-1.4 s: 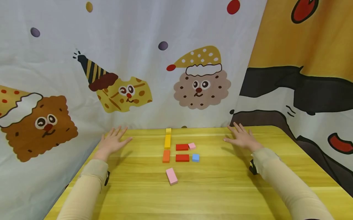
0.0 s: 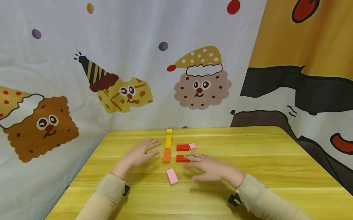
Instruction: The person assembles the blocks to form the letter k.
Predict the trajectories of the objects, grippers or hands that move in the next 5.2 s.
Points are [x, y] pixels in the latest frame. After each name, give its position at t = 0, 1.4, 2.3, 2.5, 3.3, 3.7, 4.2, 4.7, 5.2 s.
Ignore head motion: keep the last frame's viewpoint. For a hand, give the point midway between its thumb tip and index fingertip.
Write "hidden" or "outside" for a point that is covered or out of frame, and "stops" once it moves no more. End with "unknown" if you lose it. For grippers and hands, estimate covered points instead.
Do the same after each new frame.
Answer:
long pink block: [172, 177] [171, 176] [168, 171] stops
left hand: [161, 148] [169, 164] stops
right hand: [188, 173] [178, 187] [171, 185] [171, 184] [169, 183] [169, 183] [169, 183] [172, 155] [170, 144]

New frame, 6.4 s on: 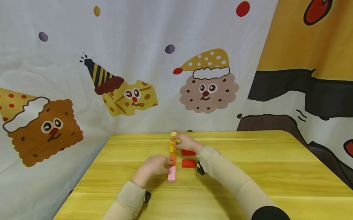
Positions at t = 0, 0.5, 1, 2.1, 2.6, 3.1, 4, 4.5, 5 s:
right hand: [173, 144] [173, 144] [173, 147] [173, 149] [173, 150] [173, 151] [174, 143] [176, 138] [174, 139]

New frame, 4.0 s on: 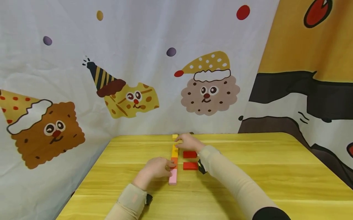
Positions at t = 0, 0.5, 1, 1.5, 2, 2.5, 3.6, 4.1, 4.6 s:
right hand: [176, 145] [177, 140] [175, 141] [175, 142] [175, 145] [175, 147] [176, 149] [181, 145] [186, 152]

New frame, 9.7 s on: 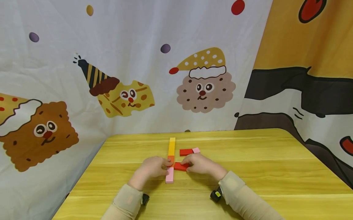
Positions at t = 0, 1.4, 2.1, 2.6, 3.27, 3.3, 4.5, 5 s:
right hand: [184, 168] [184, 168] [183, 167] [186, 157] [188, 152] stops

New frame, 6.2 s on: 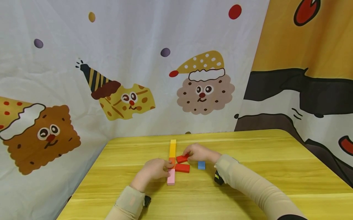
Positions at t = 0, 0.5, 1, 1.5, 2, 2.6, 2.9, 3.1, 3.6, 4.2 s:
right hand: [187, 158] [186, 159] [186, 160] [185, 160] [185, 160] [195, 153] [198, 153] [198, 154] [198, 154] [197, 157]

